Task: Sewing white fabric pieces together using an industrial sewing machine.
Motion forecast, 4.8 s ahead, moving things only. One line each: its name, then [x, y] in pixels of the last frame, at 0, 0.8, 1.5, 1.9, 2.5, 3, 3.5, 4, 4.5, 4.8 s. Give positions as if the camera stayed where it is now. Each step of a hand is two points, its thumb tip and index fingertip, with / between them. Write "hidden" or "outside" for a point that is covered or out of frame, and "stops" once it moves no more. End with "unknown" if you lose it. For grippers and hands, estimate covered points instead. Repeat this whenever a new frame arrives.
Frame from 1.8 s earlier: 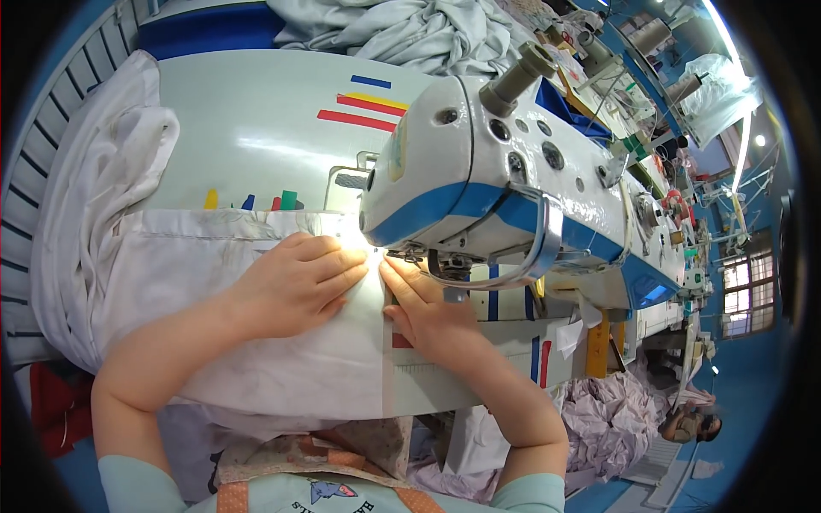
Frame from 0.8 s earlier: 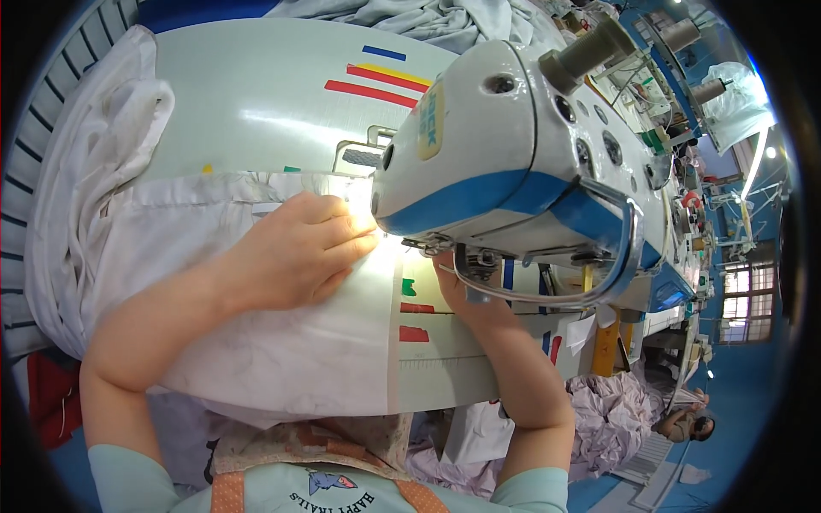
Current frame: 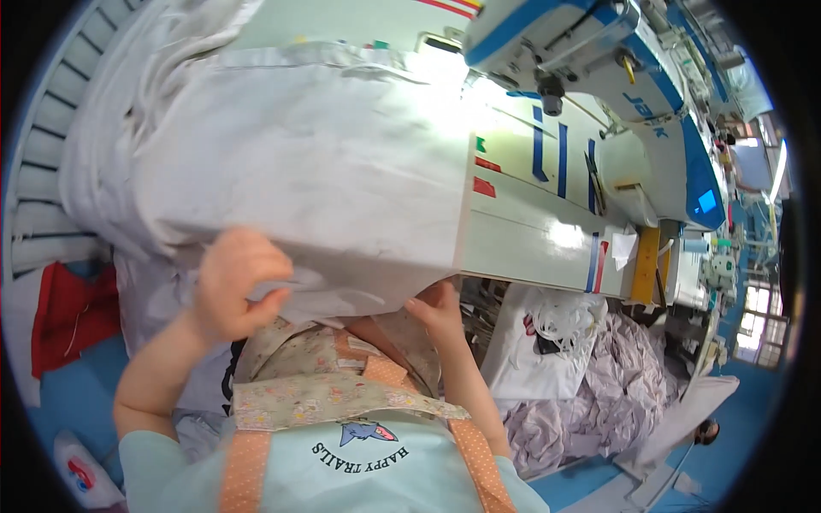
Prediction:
large white fabric sheet: [282, 173] [90, 263] [122, 280] [133, 263] [88, 299] [110, 318] [149, 348] [273, 298] [288, 205] [303, 182]
left hand: [277, 290]/[280, 273] [217, 323]/[197, 316] [234, 331]/[226, 321] [245, 309]/[241, 299] [83, 464]/[77, 456] [99, 458]/[98, 456] [84, 407]/[76, 393] [224, 257]/[218, 223] [202, 76]/[194, 56] [199, 160]/[188, 125]

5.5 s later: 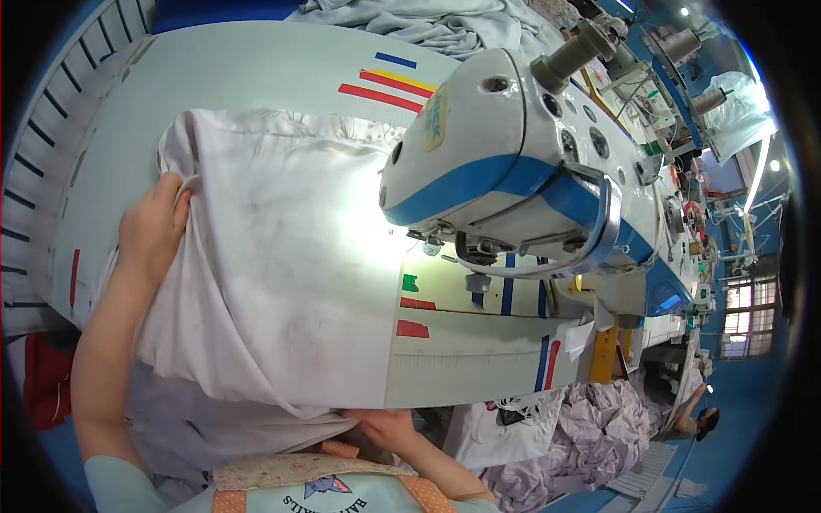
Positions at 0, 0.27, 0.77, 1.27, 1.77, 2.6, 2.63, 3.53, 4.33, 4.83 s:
large white fabric sheet: [263, 276] [270, 266] [271, 248] [292, 207] [257, 195] [89, 368] [91, 367] [164, 370] [186, 255] [107, 294]
left hand: [184, 192]/[173, 192] [204, 159]/[192, 158] [243, 99]/[233, 99] [269, 54]/[265, 53] [252, 54]/[247, 28] [60, 296]/[56, 261] [78, 318]/[72, 276] [197, 462]/[202, 436] [231, 419]/[207, 393] [186, 343]/[181, 333]
right hand: [357, 419]/[345, 410] [357, 429]/[345, 426] [363, 421]/[352, 414] [371, 361]/[359, 350] [395, 301]/[382, 294] [35, 191]/[42, 170] [25, 169]/[34, 151] unknown

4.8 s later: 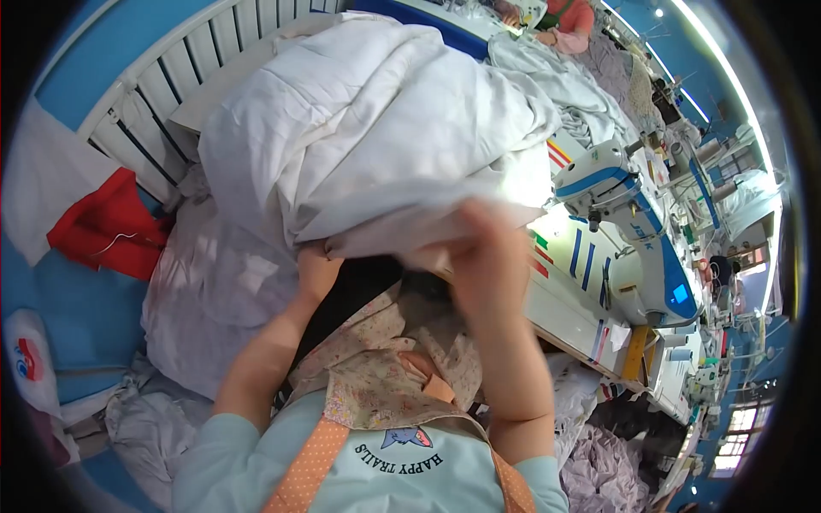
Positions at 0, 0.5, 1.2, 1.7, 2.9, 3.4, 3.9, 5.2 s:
large white fabric sheet: [359, 154] [275, 105] [405, 190] [427, 194] [426, 272] [429, 260] [426, 185] [454, 167]
right hand: [476, 214]/[457, 205] [616, 107]/[604, 87] [572, 218]/[558, 208] [544, 276]/[534, 254] [457, 462]/[455, 439] [491, 448]/[485, 447] [426, 377]/[422, 370] [468, 345]/[467, 333]

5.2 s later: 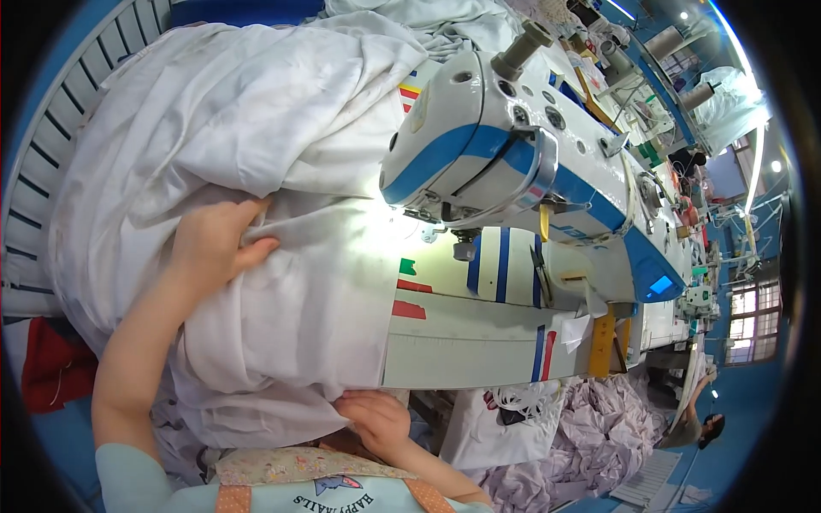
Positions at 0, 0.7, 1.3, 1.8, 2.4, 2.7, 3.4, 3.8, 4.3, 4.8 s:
large white fabric sheet: [244, 205] [259, 199] [194, 286] [167, 296] [176, 281] [172, 276] [175, 458] [176, 456] [187, 390] [213, 256]
left hand: [267, 243]/[262, 206] [312, 128]/[296, 99] [215, 384]/[214, 372] [221, 400]/[211, 387] [218, 372]/[217, 364] [197, 375]/[200, 370] outside outside [263, 480]/[272, 462] [197, 322]/[186, 305]
right hand: [352, 412]/[340, 406] [373, 360]/[361, 352] [394, 296]/[378, 282] [261, 418]/[246, 408] [239, 390]/[242, 387] [231, 398]/[234, 393] outside outside outside [335, 431]/[332, 431]

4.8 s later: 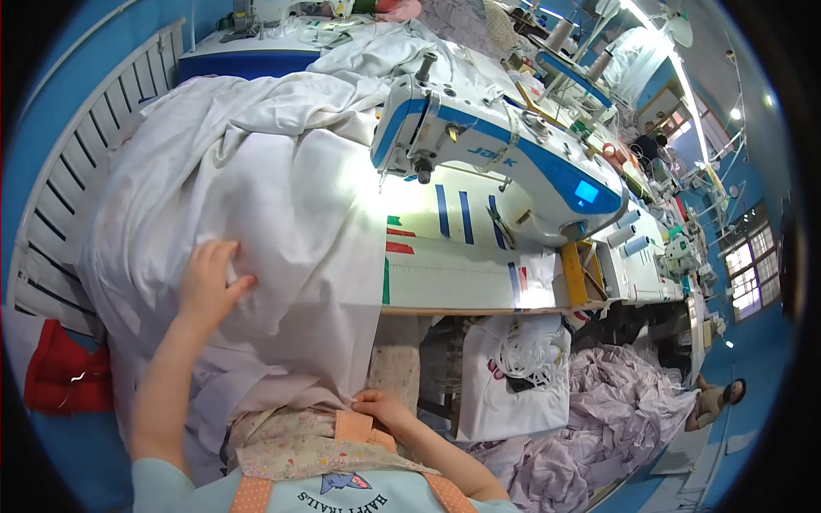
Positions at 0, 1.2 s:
large white fabric sheet: [250, 231] [270, 206]
left hand: [239, 271]/[233, 256] [216, 238]/[209, 232]
right hand: [353, 404]/[351, 406] [364, 390]/[362, 388]

